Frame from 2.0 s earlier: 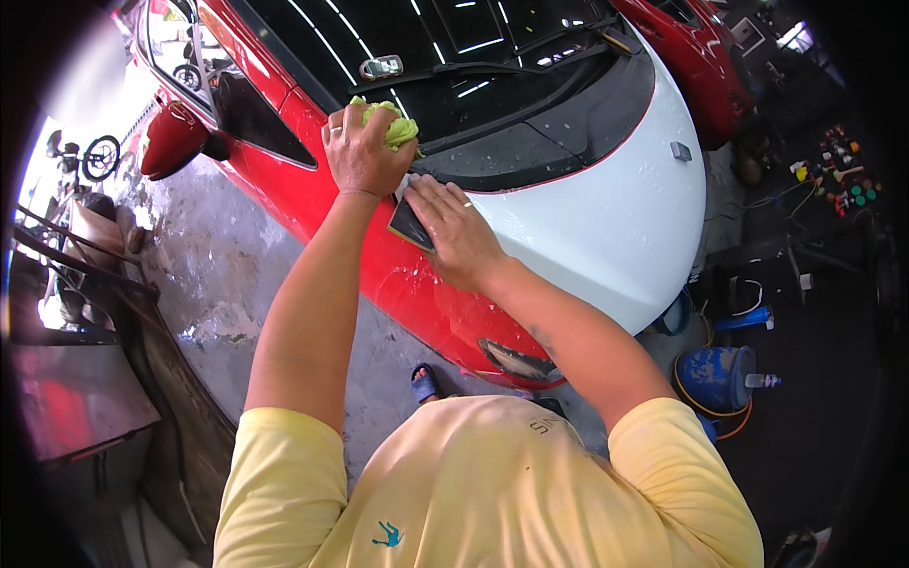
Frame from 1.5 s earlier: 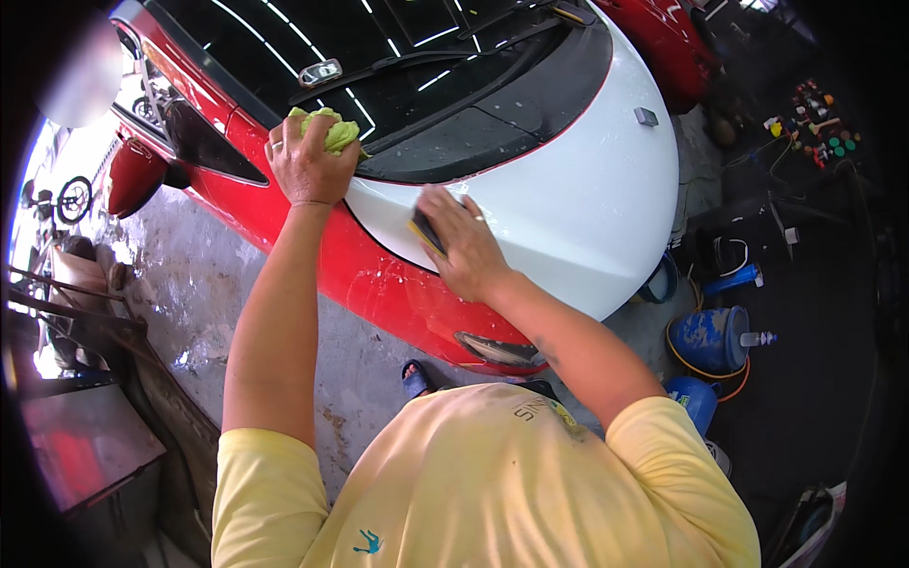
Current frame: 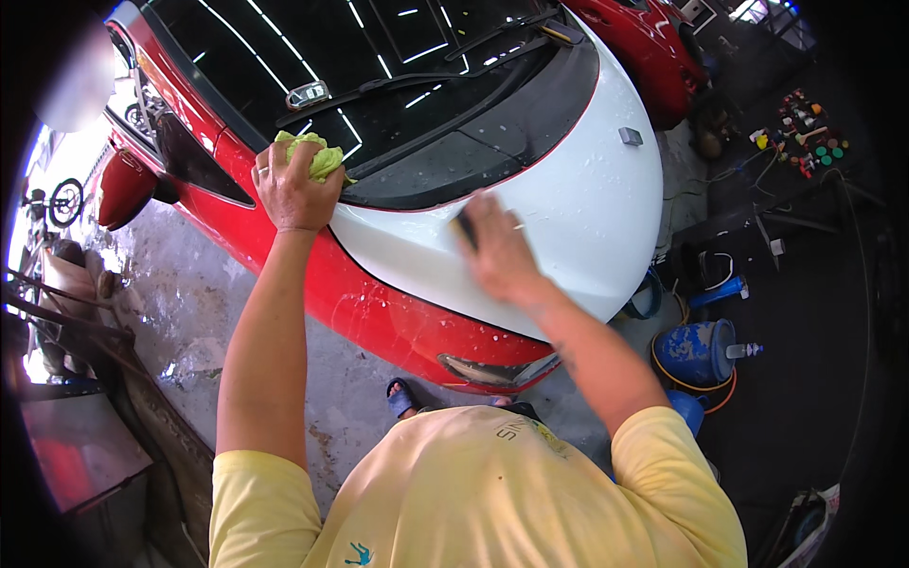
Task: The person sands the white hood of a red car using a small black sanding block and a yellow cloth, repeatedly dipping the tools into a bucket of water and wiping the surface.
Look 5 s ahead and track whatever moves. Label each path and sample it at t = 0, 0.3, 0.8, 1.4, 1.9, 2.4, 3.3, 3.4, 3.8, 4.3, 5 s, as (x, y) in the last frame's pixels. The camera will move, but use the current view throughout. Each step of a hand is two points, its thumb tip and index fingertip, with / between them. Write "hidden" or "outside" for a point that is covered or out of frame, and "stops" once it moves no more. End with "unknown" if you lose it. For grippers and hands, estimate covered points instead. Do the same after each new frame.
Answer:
black sanding block with yellow edge: (470, 227) (498, 209) (523, 235) (526, 285) (499, 285) (446, 274) (562, 287) (578, 288) (589, 301) (612, 284) (598, 303)
yellow-green cloth: (314, 156) (315, 153) (312, 154) (318, 154) (311, 156) (306, 156) (445, 229) (470, 234) (461, 236) (459, 233) (463, 241)
left hand: (332, 165)/(320, 146) (331, 165)/(320, 147) (332, 164)/(319, 147) (334, 163)/(321, 145) (327, 164)/(315, 145) (318, 160)/(307, 143) (445, 248)/(453, 228) (467, 253)/(478, 232) (459, 256)/(473, 233) (457, 249)/(469, 227) (460, 260)/(476, 224)
right hand: (471, 233)/(486, 196) (488, 231)/(496, 189) (515, 243)/(517, 204) (500, 290)/(505, 254) (491, 294)/(501, 256) (461, 282)/(469, 243) (563, 283)/(587, 280) (572, 287)/(595, 283) (583, 298)/(604, 296) (604, 279)/(623, 281) (583, 313)/(606, 282)

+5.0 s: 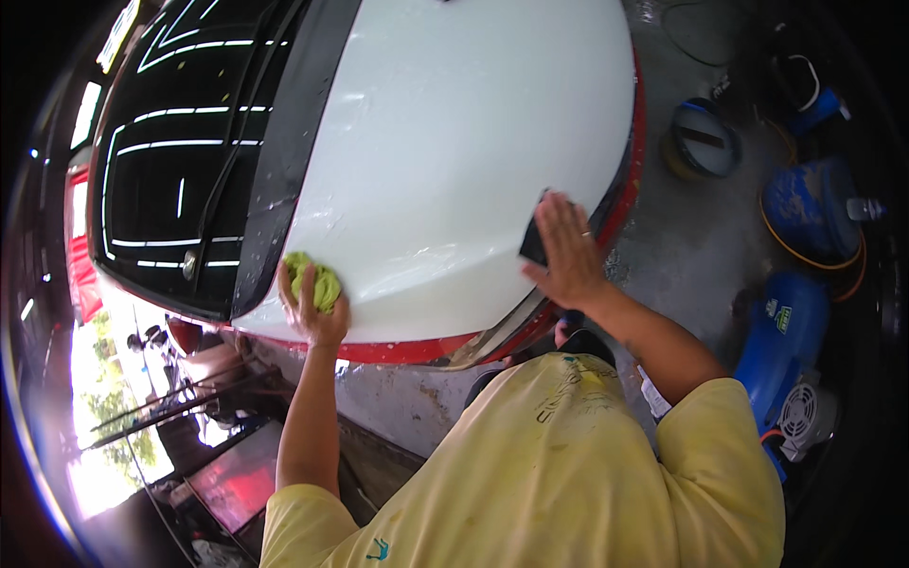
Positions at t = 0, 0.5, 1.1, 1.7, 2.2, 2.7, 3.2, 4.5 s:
black sanding block with yellow edge: (538, 239) (524, 248) (562, 192) (334, 307) (422, 287) (322, 315) (294, 329) (265, 333)
yellow-green cloth: (314, 283) (318, 280) (492, 250) (224, 312) (233, 284) (231, 284) (213, 281) (213, 282)
left hand: (331, 290)/(311, 265) (353, 281)/(330, 267) (497, 263)/(490, 253) (210, 302)/(206, 309) (235, 279)/(221, 280) (234, 277)/(221, 280) (220, 279)/(201, 282) (221, 280)/(202, 282)
right hand: (519, 262)/(541, 201) (528, 266)/(510, 223) (573, 215)/(551, 174) (343, 336)/(320, 301) (426, 305)/(392, 275) (341, 328)/(296, 308) (312, 339)/(274, 320) (278, 342)/(246, 317)

